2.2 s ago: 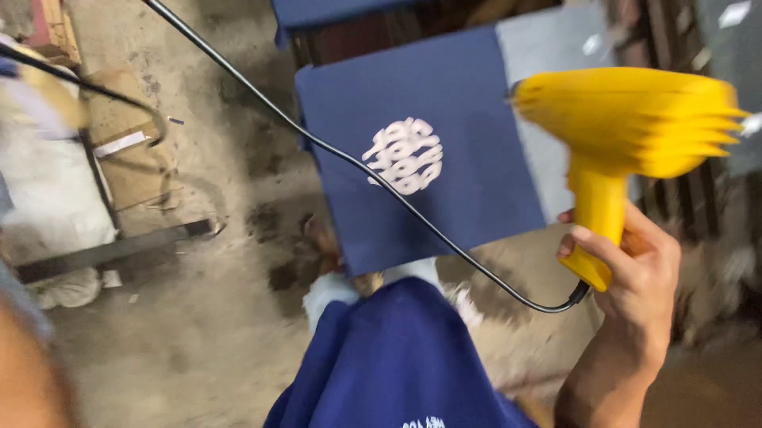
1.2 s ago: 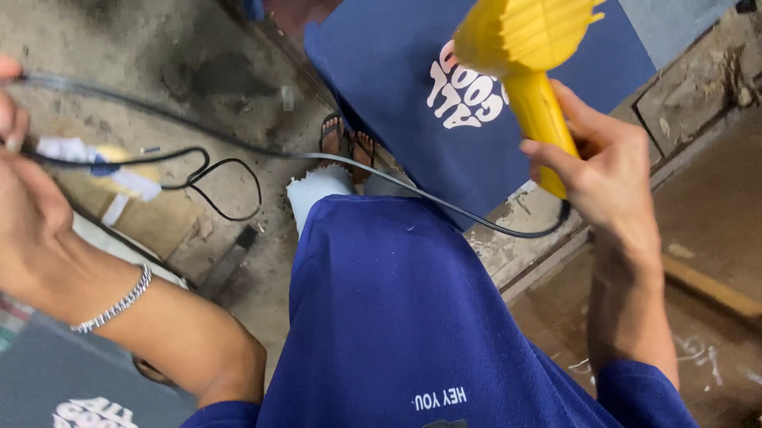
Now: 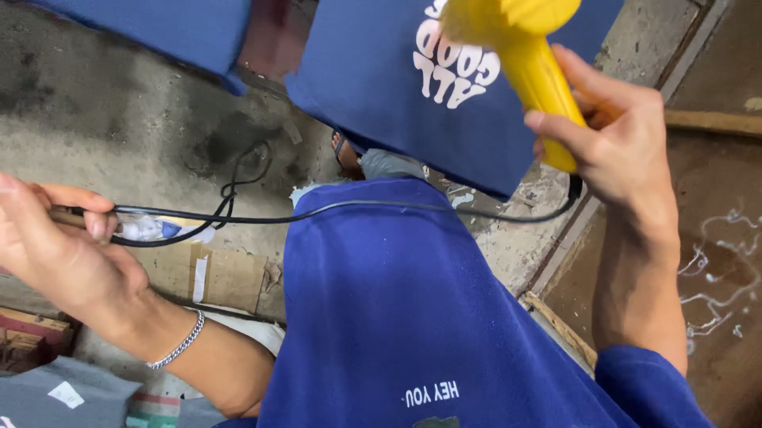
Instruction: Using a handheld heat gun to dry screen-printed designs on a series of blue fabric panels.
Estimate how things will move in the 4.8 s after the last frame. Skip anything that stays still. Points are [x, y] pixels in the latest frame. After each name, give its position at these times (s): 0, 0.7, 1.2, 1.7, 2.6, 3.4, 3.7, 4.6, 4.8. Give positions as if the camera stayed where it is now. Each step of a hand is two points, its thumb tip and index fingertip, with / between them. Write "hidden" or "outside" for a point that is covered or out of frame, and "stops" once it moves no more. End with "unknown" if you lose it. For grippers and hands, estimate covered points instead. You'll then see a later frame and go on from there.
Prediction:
yellow heat gun: [524, 48] [556, 77] [567, 87] [584, 117] [535, 123] [513, 110] [497, 98] [548, 52] [524, 43]
black power cord with tan extension lead: [214, 219] [217, 205] [227, 210] [230, 204] [225, 215] [223, 204] [217, 221] [214, 209] [221, 217]
left hand: [4, 185]/[61, 218] [31, 185]/[83, 211] [47, 164]/[87, 196] [58, 176]/[90, 200] [65, 200]/[98, 215] [80, 231]/[102, 217] [61, 204]/[97, 224] [49, 197]/[89, 233] [53, 187]/[83, 235]
right hand: [529, 125]/[550, 55] [555, 149]/[580, 85] [565, 157]/[592, 94] [587, 189]/[611, 128] [552, 206]/[568, 144] [532, 184]/[545, 120] [515, 164]/[529, 99] [543, 94]/[567, 23] [531, 85]/[551, 14]

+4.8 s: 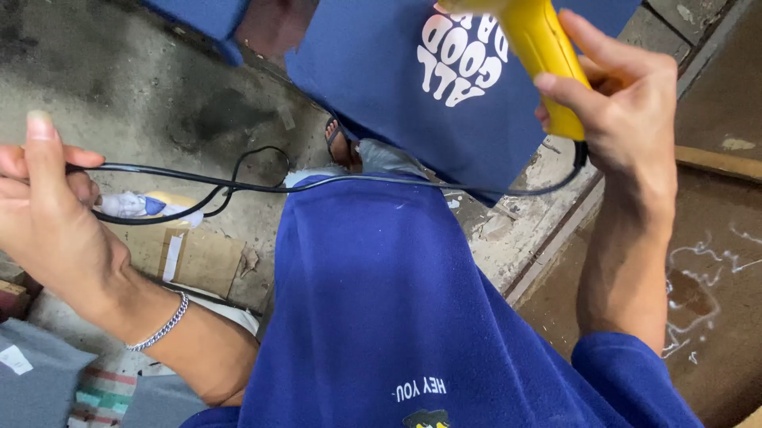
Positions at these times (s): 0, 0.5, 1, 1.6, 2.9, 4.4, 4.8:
yellow heat gun: [536, 38] [569, 12] [573, 22] [602, 51] [542, 7] outside outside
black power cord with tan extension lead: [208, 181] [222, 146] [243, 134] [259, 117] [231, 127] outside outside
left hand: [29, 123]/[57, 179] [40, 88]/[42, 140] [76, 56]/[69, 109] [91, 39]/[117, 91] [55, 52]/[82, 115] outside outside
right hand: [537, 81]/[564, 13] [572, 71]/[600, 8] [592, 92]/[612, 30] [616, 121]/[636, 64] [568, 65]/[582, 4] outside outside

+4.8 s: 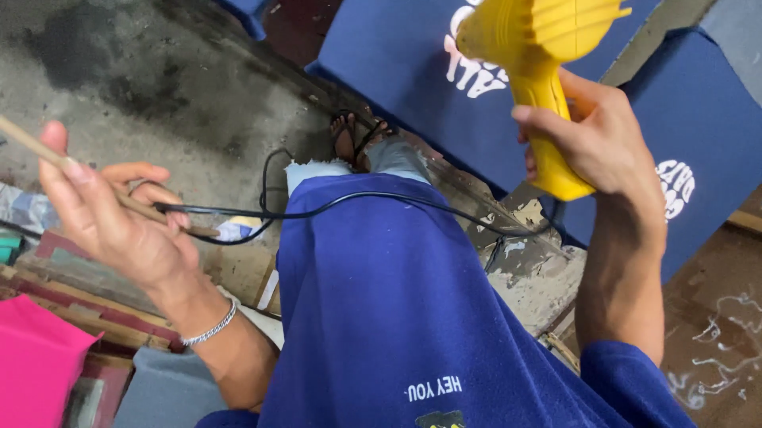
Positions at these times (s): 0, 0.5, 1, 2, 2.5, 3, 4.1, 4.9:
yellow heat gun: [536, 65] [545, 88] [569, 99] [603, 124] [597, 116] [601, 96] [549, 58] [583, 58]
black power cord with tan extension lead: [250, 214] [263, 169] [281, 156] [298, 187] [287, 185] [284, 181] [288, 171] [280, 168]
left hand: [68, 168]/[56, 131] [95, 182]/[164, 187] [145, 169]/[137, 143] [205, 135]/[203, 162] [202, 132]/[192, 160] [198, 126]/[189, 166] [201, 106]/[192, 152] [211, 110]/[197, 154]
right hand: [512, 117]/[522, 122] [525, 142]/[536, 148] [542, 143]/[554, 151] [570, 162]/[575, 168] [563, 153]/[570, 158] [569, 138]/[584, 147] [528, 83]/[540, 85] [558, 76]/[567, 86]

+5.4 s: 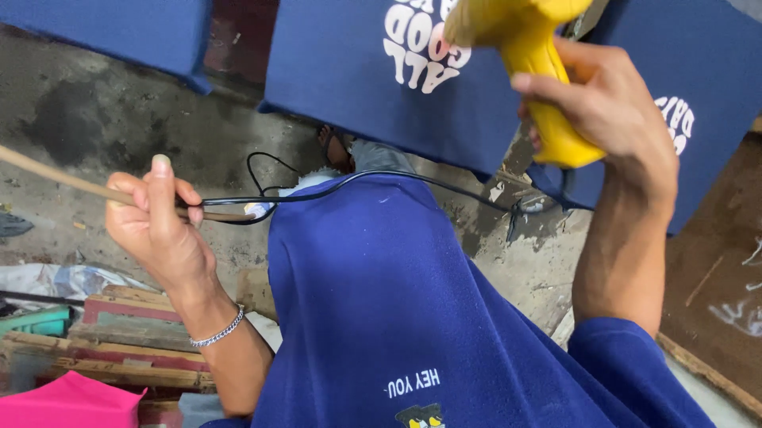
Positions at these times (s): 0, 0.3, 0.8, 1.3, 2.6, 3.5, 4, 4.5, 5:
yellow heat gun: [527, 48] [557, 61] [498, 30] [499, 19] [567, 3] outside outside outside outside
black power cord with tan extension lead: [244, 200] [251, 198] [244, 209] [238, 207] [272, 159] [246, 146] outside outside outside
left hand: [157, 162]/[153, 205] [162, 156]/[158, 200] [150, 182]/[150, 225] [157, 185]/[156, 225] [196, 134]/[198, 190] [78, 123]/[156, 138] outside outside outside
right hand: [514, 87]/[525, 94] [535, 104]/[547, 110] [464, 45]/[479, 43] [475, 44]/[494, 42] [549, 51]/[569, 58] [587, 42]/[582, 39] outside outside outside

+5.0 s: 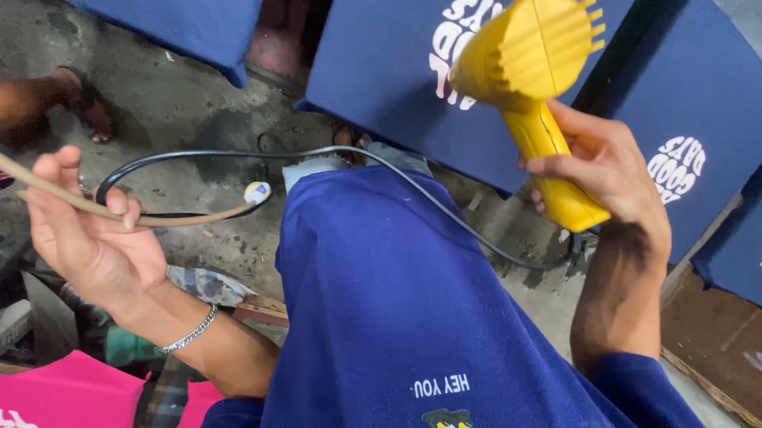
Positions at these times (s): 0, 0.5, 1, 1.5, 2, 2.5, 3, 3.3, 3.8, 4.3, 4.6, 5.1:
yellow heat gun: [527, 89] [512, 75] [527, 105] [554, 105] [580, 121] [577, 125] [607, 121] [529, 86] [534, 72] [545, 51] [545, 48] [547, 59]
black power cord with tan extension lead: [226, 153] [238, 160] [241, 146] [257, 169] [267, 180] [270, 173] [273, 172] [272, 166] [267, 166] [258, 178] stops
left hand: [38, 200]/[63, 169] [23, 171]/[49, 118] [9, 172]/[91, 171] [54, 134]/[121, 160] [77, 109]/[134, 153] [84, 96]/[138, 141] [91, 90]/[142, 135] [81, 89]/[138, 132] [75, 101]/[129, 148] [68, 128]/[134, 165] [68, 128]/[135, 163] [81, 112]/[143, 155]
right hand: [525, 165]/[509, 102] [507, 151]/[495, 83] [529, 181]/[509, 129] [538, 180]/[528, 117] [561, 195]/[555, 143] [565, 198]/[556, 147] [584, 188]/[574, 143] [527, 164]/[519, 102] [531, 144]/[522, 84] [533, 118]/[528, 51] [532, 108]/[528, 46] [543, 127]/[530, 79]

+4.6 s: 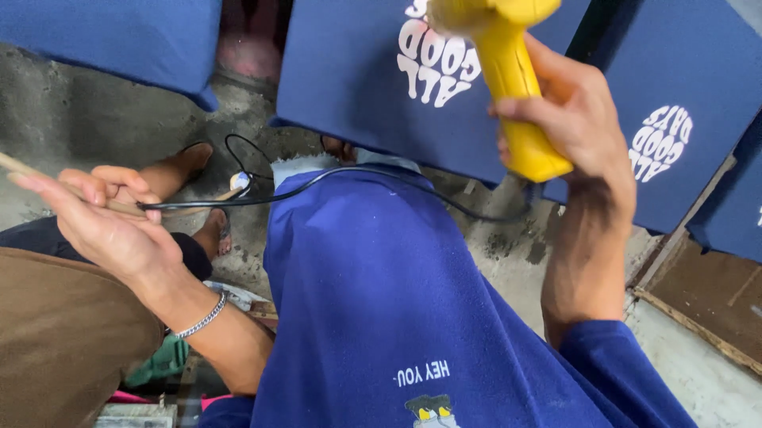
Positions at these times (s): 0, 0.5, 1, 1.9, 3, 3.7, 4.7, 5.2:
yellow heat gun: [502, 48] [507, 58] [552, 82] [584, 75] [558, 30] [546, 28] [543, 16] [580, 10]
black power cord with tan extension lead: [232, 203] [234, 199] [245, 187] [246, 169] [223, 152] [209, 160] [216, 120] [196, 97]
left hand: [29, 186]/[106, 207] [38, 169]/[112, 198] [50, 147]/[120, 181] [60, 107]/[116, 158] [73, 80]/[104, 129] [31, 92]/[74, 138] outside/[55, 110] outside
right hand: [495, 111]/[487, 45] [509, 128]/[493, 78] [545, 152]/[532, 100] [571, 137]/[560, 88] [559, 96]/[544, 51] [538, 89]/[528, 31] [545, 93]/[526, 24] [579, 83]/[562, 21]

